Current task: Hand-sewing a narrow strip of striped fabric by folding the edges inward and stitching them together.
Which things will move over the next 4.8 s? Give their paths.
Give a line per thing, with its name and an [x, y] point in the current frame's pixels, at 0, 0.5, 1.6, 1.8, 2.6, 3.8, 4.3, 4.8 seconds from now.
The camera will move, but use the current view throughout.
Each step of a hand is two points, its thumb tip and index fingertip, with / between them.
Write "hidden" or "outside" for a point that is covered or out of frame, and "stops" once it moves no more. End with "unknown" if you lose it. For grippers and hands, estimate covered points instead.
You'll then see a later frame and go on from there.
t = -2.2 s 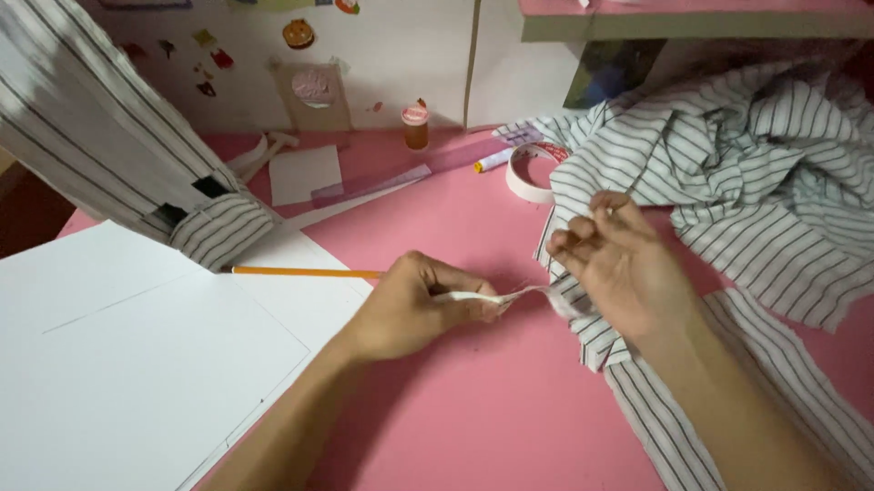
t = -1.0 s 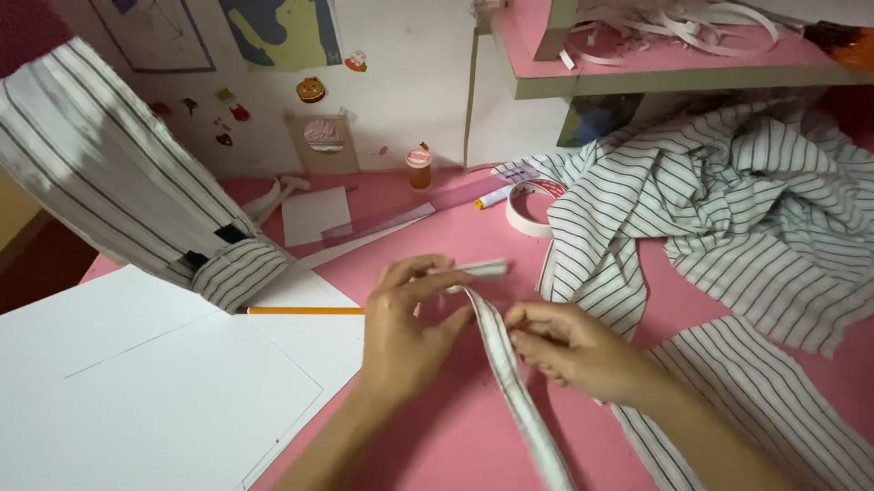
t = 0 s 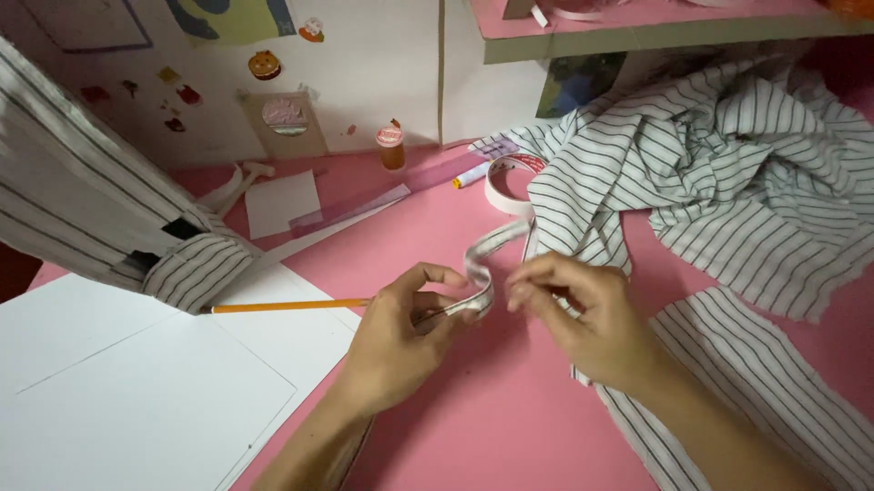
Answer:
narrow striped fabric strip: [471, 303] [490, 322] [485, 316] [481, 309] [484, 279] [497, 315] [472, 323] [462, 329]
left hand: [469, 314]/[464, 296] [489, 330]/[484, 323] [471, 329]/[495, 322] [473, 322]/[492, 313] [446, 315]/[486, 294] [490, 331]/[489, 334] [461, 334]/[462, 345] [450, 333]/[470, 336]
right hand: [519, 293]/[506, 292] [514, 317]/[527, 339] [504, 314]/[517, 333] [497, 303]/[496, 310] [495, 299]/[488, 292] [546, 240]/[556, 261] [634, 186]/[635, 206] [481, 326]/[478, 314]

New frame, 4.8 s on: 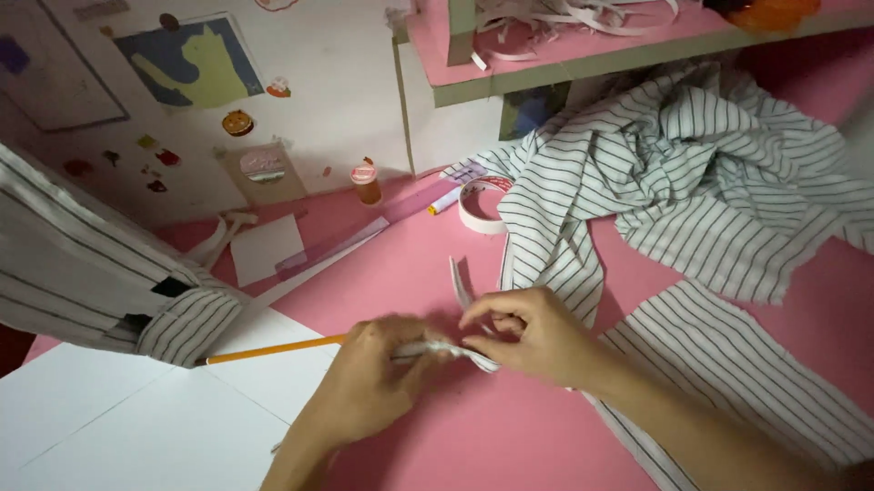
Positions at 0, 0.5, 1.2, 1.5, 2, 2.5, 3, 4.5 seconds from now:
narrow striped fabric strip: [448, 351] [449, 309] [460, 322] [455, 321] [455, 331] [457, 338] [451, 335] [450, 299]
left hand: [436, 357]/[454, 357] [435, 310]/[453, 305] [456, 329]/[454, 313] [455, 336]/[446, 322] [459, 342]/[446, 331] [464, 347]/[454, 344] [465, 348]/[456, 335] [418, 330]/[442, 319]
right hand: [467, 346]/[462, 335] [455, 343]/[446, 330] [482, 317]/[472, 302] [475, 330]/[458, 294] [473, 338]/[458, 331] [469, 343]/[466, 350] [471, 338]/[455, 341] [470, 313]/[478, 311]

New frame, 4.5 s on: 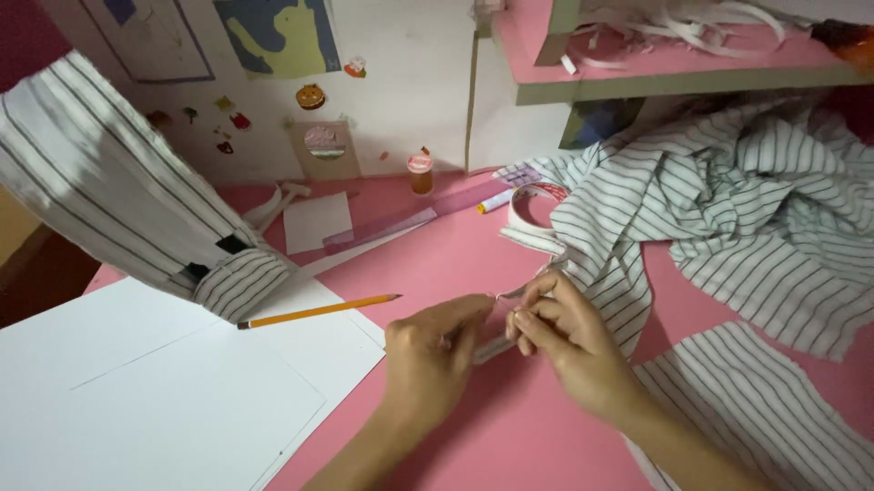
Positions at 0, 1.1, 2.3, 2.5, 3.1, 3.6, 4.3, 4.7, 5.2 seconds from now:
narrow striped fabric strip: [498, 300] [510, 335] [495, 335] [496, 331] [468, 308] [495, 340] [509, 345] [506, 348] [507, 341]
sewing needle with thread: [509, 306] hidden [536, 281] [542, 278] [577, 263] hidden hidden hidden [525, 333]
left hand: [463, 326]/[490, 319] [509, 337]/[524, 335] [489, 338]/[500, 322] [482, 334]/[499, 326] [428, 309]/[445, 302] [511, 352]/[513, 272] [501, 352]/[512, 284] [510, 361]/[502, 280] [506, 353]/[511, 340]
right hand: [516, 317]/[524, 317] [546, 288]/[538, 298] [550, 289]/[541, 267] [550, 289]/[542, 274] [581, 275]/[579, 266] [519, 372]/[526, 378] [527, 329]/[511, 313] [523, 339]/[521, 348] [525, 339]/[552, 352]

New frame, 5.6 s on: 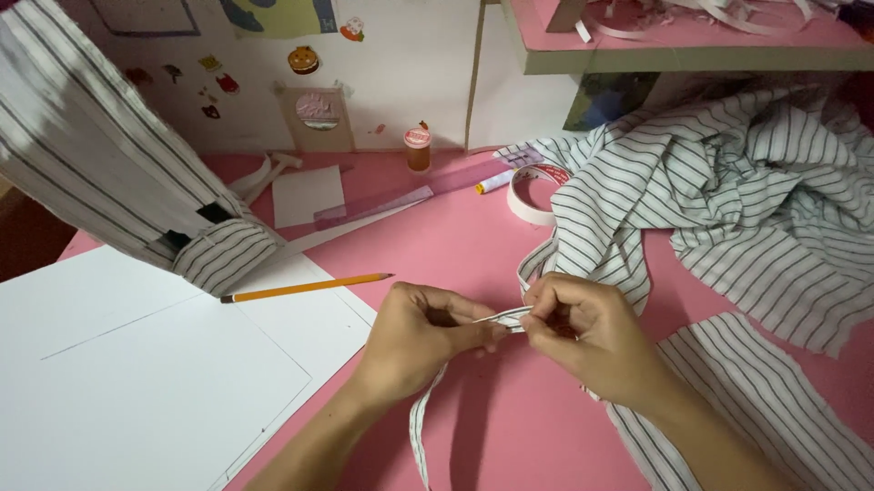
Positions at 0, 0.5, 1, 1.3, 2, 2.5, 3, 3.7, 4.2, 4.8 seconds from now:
narrow striped fabric strip: [505, 321] [502, 309] [494, 287] [501, 286] [520, 338] [516, 350] [517, 364] [519, 368] [482, 297] [478, 303]
sewing needle with thread: [520, 316] hidden hidden hidden hidden [518, 333] [521, 339] [521, 356] hidden hidden
left hand: [495, 335]/[503, 331] [490, 322]/[512, 313] [473, 295]/[489, 288] [479, 316]/[503, 307] [517, 349]/[520, 318] [522, 363]/[521, 332] [516, 364]/[498, 358] [521, 371]/[519, 373] [472, 307]/[473, 305] [448, 309]/[452, 327]
right hand: [522, 325]/[548, 335] [509, 317]/[527, 333] [505, 309]/[495, 290] [511, 305]/[504, 301] [525, 329]/[515, 335] [520, 348]/[523, 347] [520, 349]/[518, 348] [517, 339]/[517, 348] [554, 261]/[548, 244] [496, 346]/[492, 325]

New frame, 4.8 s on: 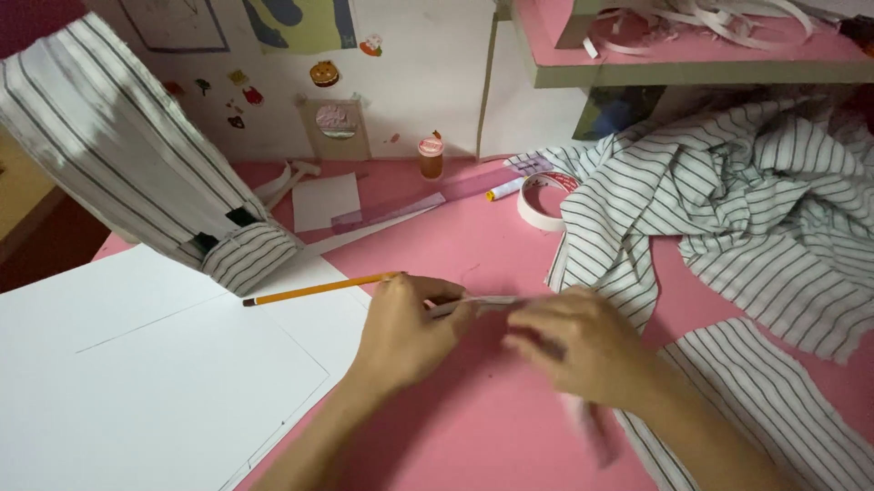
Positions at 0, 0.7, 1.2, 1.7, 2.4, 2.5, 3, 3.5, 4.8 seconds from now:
narrow striped fabric strip: [489, 301] [509, 319] [502, 274] [494, 301] [497, 314] [500, 319] [511, 332] [509, 324] [513, 286]
sewing needle with thread: hidden hidden hidden [502, 317] [514, 330] [512, 341] [516, 350] [512, 343] [515, 296]
left hand: [460, 306]/[465, 324] [507, 319]/[497, 342] [455, 291]/[457, 283] [481, 308]/[499, 299] [507, 321]/[510, 317] [499, 330]/[513, 319] [499, 342]/[519, 333] [496, 328]/[508, 327] [466, 308]/[510, 299]
right hand: [506, 343]/[503, 323] [523, 310]/[507, 312] [565, 285]/[553, 281] [522, 307]/[508, 305] [531, 321]/[517, 294] [528, 330]/[511, 271] [531, 340]/[514, 336] [527, 327]/[512, 326] [527, 301]/[513, 290]

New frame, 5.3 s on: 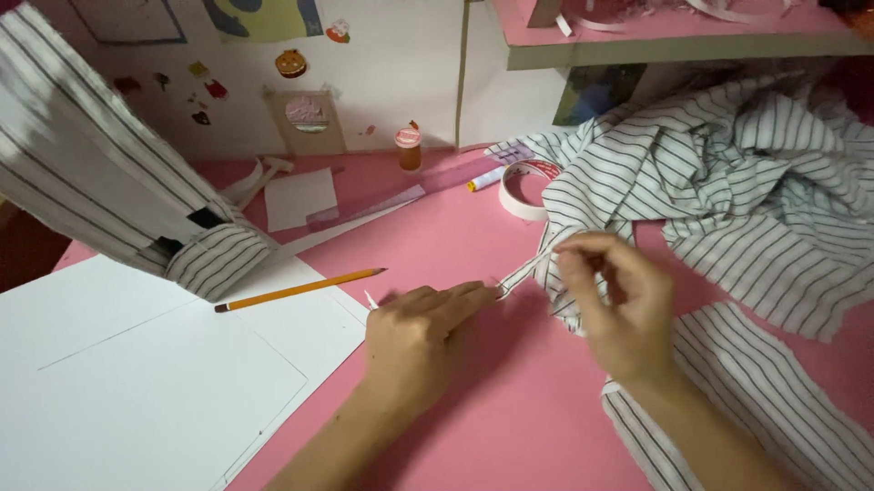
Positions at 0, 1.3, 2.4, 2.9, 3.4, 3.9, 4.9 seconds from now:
narrow striped fabric strip: [508, 282] [496, 340] [473, 242] [468, 271] [480, 289] [495, 321] [497, 309]
sewing needle with thread: [550, 251] [637, 185] hidden hidden [540, 272] [518, 315] [499, 314]
left hand: [453, 313]/[496, 291] [471, 348]/[501, 336] [444, 272]/[437, 272] [466, 278]/[492, 282] [471, 300]/[501, 298] [493, 330]/[496, 325] [473, 331]/[481, 321]
right hand: [567, 255]/[558, 255] [636, 200]/[628, 206] [526, 289]/[526, 289] [509, 309]/[489, 294] [546, 275]/[538, 279] [518, 330]/[525, 328] [512, 324]/[523, 329]

